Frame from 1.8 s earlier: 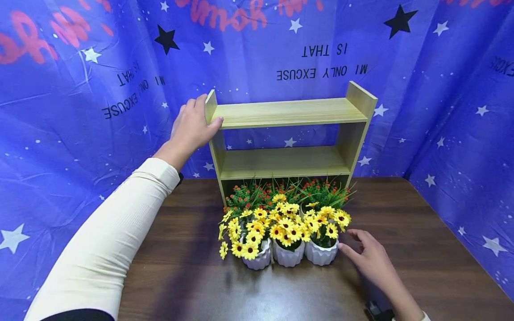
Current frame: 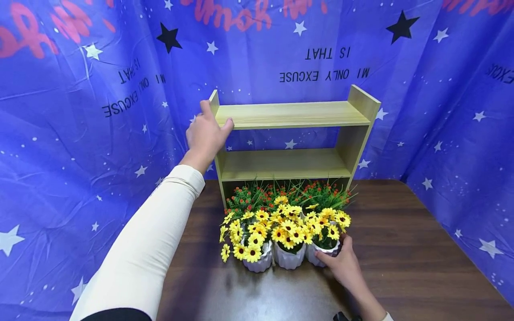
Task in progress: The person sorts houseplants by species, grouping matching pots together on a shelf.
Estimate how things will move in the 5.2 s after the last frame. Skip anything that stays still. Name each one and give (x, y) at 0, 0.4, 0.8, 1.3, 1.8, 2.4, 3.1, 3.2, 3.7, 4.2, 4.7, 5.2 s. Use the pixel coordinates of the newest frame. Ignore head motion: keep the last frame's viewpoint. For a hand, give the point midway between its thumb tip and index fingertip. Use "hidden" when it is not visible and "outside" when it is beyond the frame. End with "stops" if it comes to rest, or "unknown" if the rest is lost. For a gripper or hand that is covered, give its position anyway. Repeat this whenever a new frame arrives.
yellow daisies in white ribbed pot: (324, 242) (324, 241) (324, 241) (327, 240) (335, 233) (350, 204) (358, 140) (357, 134) (354, 110) (347, 97) (341, 90) (337, 86)
right hand: (330, 244) (330, 245) (329, 244) (332, 243) (340, 239) (353, 207) (362, 145) (362, 137) (359, 113) (353, 101) (345, 97) (340, 95)

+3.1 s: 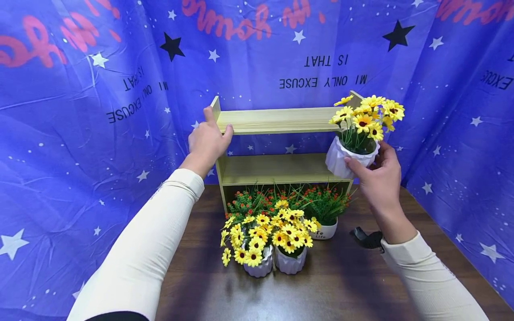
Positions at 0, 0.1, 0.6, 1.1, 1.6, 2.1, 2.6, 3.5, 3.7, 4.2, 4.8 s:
yellow daisies in white ribbed pot: (357, 144) (356, 138) (352, 115) (345, 103) (339, 96) (335, 92) stops
right hand: (360, 148) (360, 141) (357, 118) (351, 107) (343, 103) (339, 101) (336, 97) (353, 121) (354, 142) (348, 186) (339, 225)

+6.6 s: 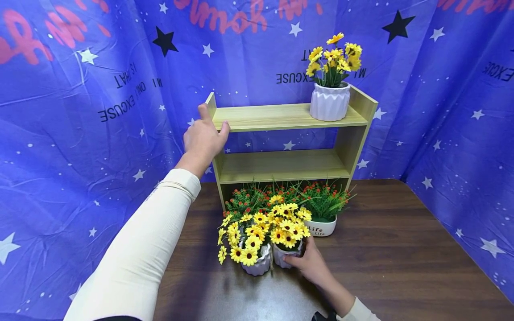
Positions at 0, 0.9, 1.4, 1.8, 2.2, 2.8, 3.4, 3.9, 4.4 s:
yellow daisies in white ribbed pot: (288, 239) (292, 230) (300, 213) (304, 198) (307, 174) (306, 116) (291, 94) (285, 89) (283, 86)
right hand: (291, 244) (296, 236) (304, 222) (309, 205) (312, 182) (312, 123) (298, 102) (294, 95) (292, 92)

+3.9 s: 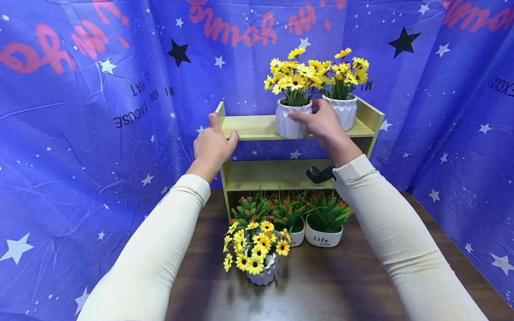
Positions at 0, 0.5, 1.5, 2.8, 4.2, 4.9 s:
right hand: (303, 105) (300, 102) (307, 113) (310, 227) (272, 267) (264, 263)

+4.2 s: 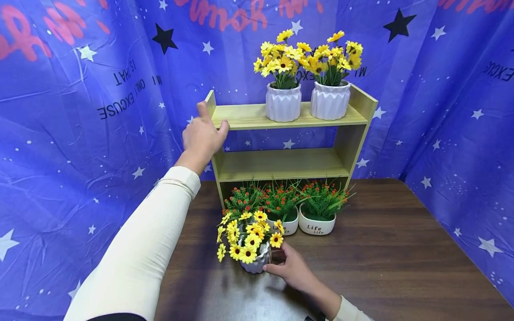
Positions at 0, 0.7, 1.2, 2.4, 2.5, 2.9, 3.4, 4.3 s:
yellow daisies in white ribbed pot: (251, 245) (246, 245) (236, 247) (240, 242) (242, 238) (251, 219) (264, 177) (255, 116)
right hand: (266, 258) (257, 254) (243, 253) (246, 248) (247, 245) (258, 228) (273, 185) (263, 122)

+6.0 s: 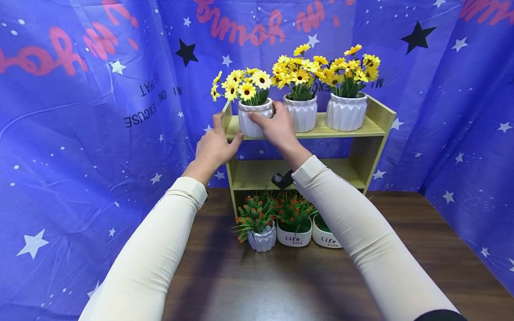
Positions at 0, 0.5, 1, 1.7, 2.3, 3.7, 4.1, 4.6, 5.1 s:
red-flowered green plant in white Life pot: (325, 226) (325, 226) (325, 226) (325, 226) (325, 226) (339, 219) (351, 222) (365, 203) (353, 178)
right hand: (258, 108) (265, 104) (306, 133) (348, 209) (354, 233) (341, 225) (357, 225) (371, 209) (359, 183)

